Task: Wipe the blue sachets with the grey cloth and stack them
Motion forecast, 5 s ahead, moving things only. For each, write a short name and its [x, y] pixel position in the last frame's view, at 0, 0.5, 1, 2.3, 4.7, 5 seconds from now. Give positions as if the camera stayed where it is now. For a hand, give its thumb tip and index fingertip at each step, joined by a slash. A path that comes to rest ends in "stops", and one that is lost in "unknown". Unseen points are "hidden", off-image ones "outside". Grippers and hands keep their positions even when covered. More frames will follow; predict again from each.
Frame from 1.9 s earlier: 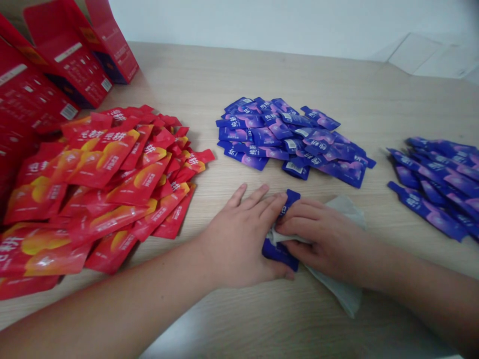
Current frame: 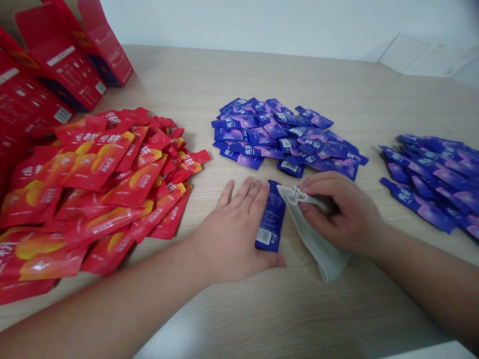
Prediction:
grey cloth: [320, 237] [331, 266] [333, 263] [340, 241] [346, 219] [346, 219]
blue sachet: [271, 217] [280, 220] [280, 232] [285, 232] hidden hidden
left hand: [287, 262]/[272, 188] [286, 282]/[285, 198] [280, 270]/[282, 196] [282, 263]/[281, 202] [333, 256]/[332, 217] [329, 257]/[328, 219]
right hand: [302, 205]/[303, 196] [283, 251]/[276, 252] [288, 243]/[282, 240] [297, 208]/[288, 207] unknown

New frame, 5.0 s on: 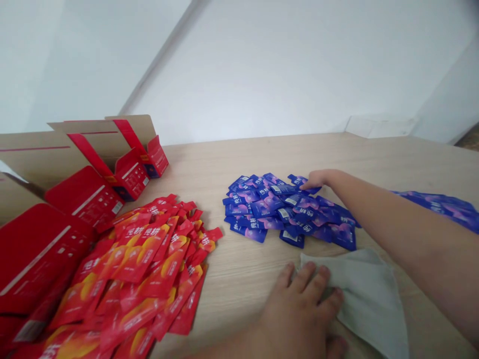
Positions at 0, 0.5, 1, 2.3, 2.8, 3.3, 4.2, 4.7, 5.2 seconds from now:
blue sachet: hidden hidden hidden hidden [293, 178] [255, 247] [269, 255] stops
pile of blue sachets: [286, 207] [282, 208] hidden [300, 208] [325, 216] [309, 213] [293, 200] stops
left hand: [357, 353]/[345, 296] [359, 351]/[345, 295] [358, 349]/[345, 295] [295, 204]/[281, 189] [294, 182]/[285, 178] [263, 231]/[255, 233] [273, 247]/[266, 240] stops
right hand: [299, 181]/[301, 178] [277, 179]/[280, 175] unknown

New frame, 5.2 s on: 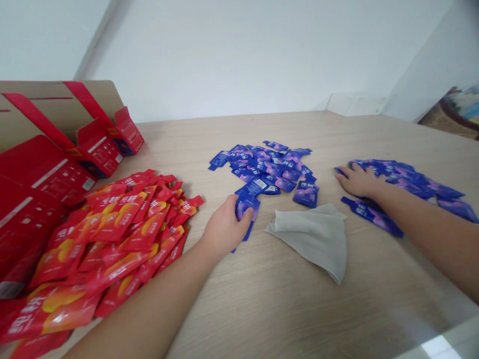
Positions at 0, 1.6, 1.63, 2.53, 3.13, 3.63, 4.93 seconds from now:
grey cloth: [314, 236] [314, 236] [314, 236] [314, 236] [311, 231] [290, 238] [286, 231]
blue sachet: [245, 214] [255, 220] [255, 220] [261, 225] [250, 217] [262, 232] [261, 221]
left hand: [250, 210]/[243, 204] [260, 226]/[258, 209] [261, 226]/[259, 209] [270, 242]/[273, 223] [265, 232]/[256, 214] [269, 262]/[257, 195] [272, 245]/[256, 199]
right hand: [332, 174]/[337, 169] [360, 210]/[357, 198] [360, 210]/[357, 198] [263, 159]/[256, 156] [303, 233]/[291, 228] [272, 235]/[261, 238] [263, 222]/[254, 222]

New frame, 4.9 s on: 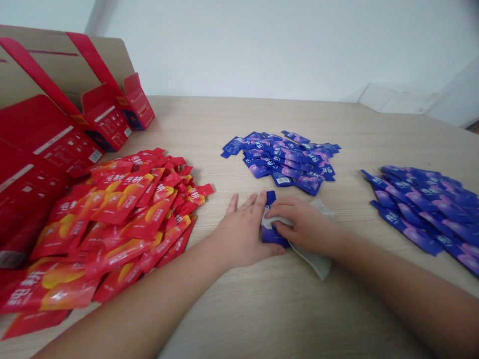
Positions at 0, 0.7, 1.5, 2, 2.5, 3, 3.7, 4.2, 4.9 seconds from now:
grey cloth: [307, 241] [305, 244] [309, 242] [306, 232] [304, 235] [308, 251] [310, 234] [309, 236] [310, 240]
left hand: [284, 250]/[270, 196] [285, 252]/[271, 199] [283, 251]/[271, 198] [278, 250]/[269, 196] [274, 250]/[271, 198] [273, 250]/[272, 200] [281, 242]/[268, 197] [283, 245]/[263, 198] unknown
right hand: [276, 222]/[266, 222] [277, 233]/[269, 233] [279, 221]/[275, 220] [285, 208]/[279, 198] [280, 216]/[269, 215] [282, 240]/[274, 243] [284, 206]/[278, 200] [276, 210]/[270, 206] [279, 217]/[271, 213]

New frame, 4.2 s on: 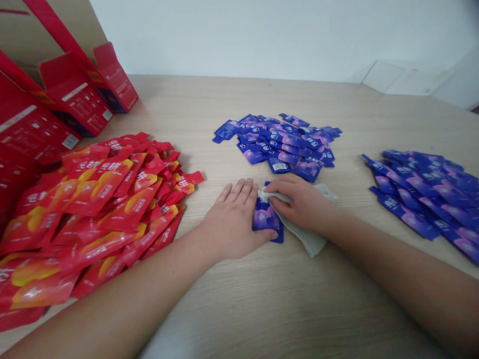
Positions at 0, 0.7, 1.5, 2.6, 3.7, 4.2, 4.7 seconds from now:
grey cloth: [305, 226] [308, 231] [312, 223] [308, 254] [306, 244] [309, 223] [313, 232]
right hand: [271, 198]/[265, 195] [274, 206]/[266, 201] [283, 188]/[277, 181] [270, 229]/[259, 228] [269, 221]/[259, 221] [283, 193]/[278, 186] [277, 204]/[270, 199]

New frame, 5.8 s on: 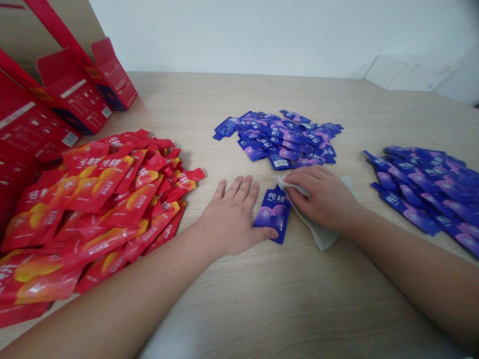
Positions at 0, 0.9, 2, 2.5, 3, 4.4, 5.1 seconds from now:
grey cloth: [318, 219] [322, 219] [311, 227] [307, 244] [311, 228] stops
blue sachet: hidden [276, 205] [265, 209] [266, 207] [266, 211] stops
right hand: [288, 190]/[282, 185] [287, 193]/[284, 183] [271, 200]/[262, 195] [267, 221]/[260, 220] [276, 194]/[270, 187] [275, 200]/[270, 194] [271, 210]/[263, 211]

